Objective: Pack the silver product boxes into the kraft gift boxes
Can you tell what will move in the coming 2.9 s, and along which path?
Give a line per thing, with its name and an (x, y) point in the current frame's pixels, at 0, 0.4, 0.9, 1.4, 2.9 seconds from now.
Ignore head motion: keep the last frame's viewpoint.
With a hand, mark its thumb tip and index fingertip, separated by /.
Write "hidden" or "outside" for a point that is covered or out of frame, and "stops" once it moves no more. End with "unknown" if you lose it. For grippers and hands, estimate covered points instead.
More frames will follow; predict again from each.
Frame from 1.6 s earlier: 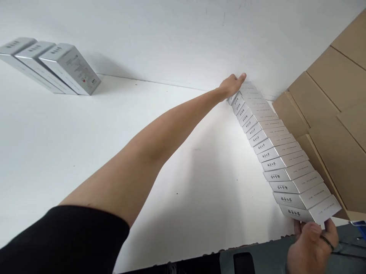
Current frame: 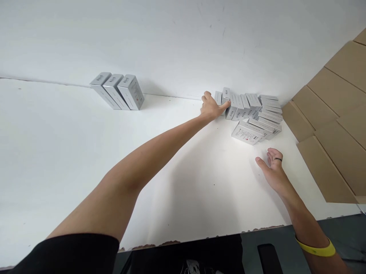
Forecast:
stack of four silver boxes: (224, 103) (222, 105) (222, 106) (221, 105) (222, 112)
left hand: (229, 102)/(213, 93) (232, 100)/(229, 88) (237, 85)/(227, 95) (230, 92)/(213, 88) (230, 119)/(233, 103)
right hand: (256, 156)/(268, 149) (255, 162)/(265, 153) (254, 163)/(261, 154) (253, 164)/(260, 156) (252, 166)/(258, 156)

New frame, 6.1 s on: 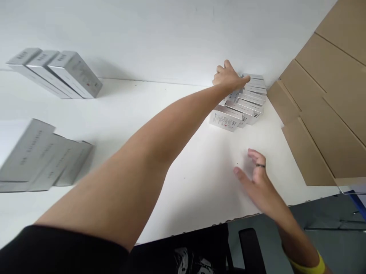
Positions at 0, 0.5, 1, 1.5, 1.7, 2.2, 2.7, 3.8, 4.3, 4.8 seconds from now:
pair of silver boxes: hidden hidden hidden (165, 96) (168, 99) (171, 98) (175, 98) (177, 104) (181, 104) (158, 72)
single silver box: hidden hidden hidden (181, 107) (186, 112) (188, 109) (190, 110) (192, 83) (220, 172) (223, 194)
right hand: (236, 165)/(248, 152) (233, 179)/(244, 161) (228, 182)/(243, 164) (227, 184)/(241, 165) (228, 184)/(242, 164) (227, 184)/(241, 165) (227, 184)/(239, 166) (184, 100)/(189, 57) (200, 171)/(239, 184) (208, 197)/(245, 181)

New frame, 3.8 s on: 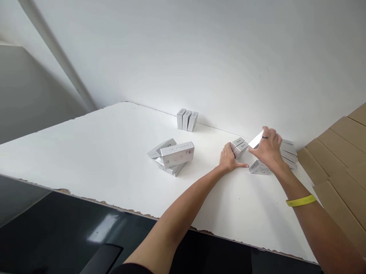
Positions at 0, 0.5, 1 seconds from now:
pair of silver boxes: (238, 147) (238, 147) (230, 127)
single silver box: (257, 140) (282, 190) (274, 214)
left hand: (247, 167)/(231, 143) (237, 152)/(232, 148) (233, 129)/(226, 126)
right hand: (249, 147)/(259, 130) (262, 190)/(300, 191) (262, 214)/(291, 209)

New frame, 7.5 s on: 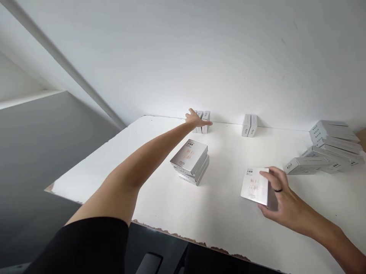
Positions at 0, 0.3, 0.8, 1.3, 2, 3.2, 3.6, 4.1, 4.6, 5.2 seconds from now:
bunch of three silver boxes: (201, 122) (202, 118) (254, 202) (256, 211) (259, 212) (264, 208) (270, 191) (224, 142) (221, 138) (221, 138)
stack of four silver boxes: (190, 161) (190, 161) (190, 161) (190, 161) (190, 161) (190, 161) (190, 161) (190, 161) (190, 161) (198, 173)
single silver box: (256, 186) (260, 192) (293, 218) (289, 228) (282, 244) (270, 244) (282, 198) (222, 131) stops
left hand: (211, 128)/(192, 111) (205, 124)/(193, 111) (257, 225)/(239, 185) (262, 259)/(230, 206) outside/(251, 202) (251, 260)/(263, 195) (253, 190)/(235, 166) (209, 255)/(196, 249) (178, 170)/(168, 164) (200, 172)/(206, 170)
right hand: (261, 201)/(261, 171) (265, 208)/(267, 175) (296, 240)/(305, 195) unknown

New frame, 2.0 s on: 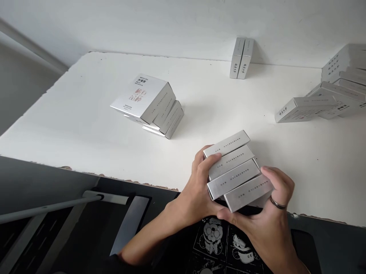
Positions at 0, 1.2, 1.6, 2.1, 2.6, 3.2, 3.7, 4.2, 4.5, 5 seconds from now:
bunch of three silver boxes: (231, 164) (239, 160) (248, 140) (198, 83) (196, 78) stops
stack of four silver boxes: (149, 106) (149, 106) (149, 106) (149, 106) (149, 106) (153, 122) (166, 141) (165, 127) (144, 94) (141, 94)
single silver box: (249, 193) (238, 193) (259, 146) (192, 61) (190, 58) stops
left hand: (240, 223)/(221, 154) (219, 202)/(236, 145) (213, 136)/(201, 108) (164, 207)/(146, 204) (113, 116)/(108, 112) (142, 117)/(167, 119) (169, 183)/(139, 109) (164, 157)/(143, 92) (136, 102)/(144, 83) (120, 139)/(74, 94)
right hand: (220, 203)/(262, 167) (237, 208)/(247, 140) (266, 155)/(245, 132) (188, 59)/(198, 72) (186, 88)/(212, 87) (122, 117)/(168, 106) (168, 182)/(168, 108) (165, 157)/(153, 93) (154, 101)/(133, 83) (169, 135)/(125, 104)

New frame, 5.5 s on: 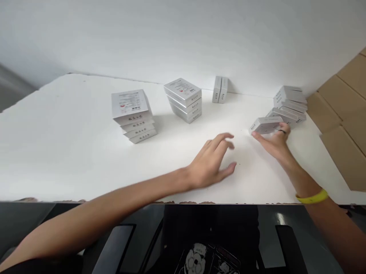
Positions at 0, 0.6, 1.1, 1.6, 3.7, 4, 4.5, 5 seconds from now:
row of silver boxes: (283, 113) (291, 108) (295, 110) (295, 110) (255, 102) (254, 99) (247, 96) (249, 95)
left hand: (235, 163)/(235, 149) (271, 129)/(268, 111) (279, 132)/(273, 120) (297, 84)/(292, 90) (255, 105)/(252, 88) (246, 108)/(248, 87) (236, 106)/(232, 81) (233, 108)/(235, 81)
right hand: (252, 132)/(277, 122) (287, 138)/(301, 135) (281, 137)/(291, 133) (285, 128)/(289, 129) (266, 95)/(266, 94) (277, 89)/(276, 89) (252, 104)/(257, 92) (253, 101)/(259, 90)

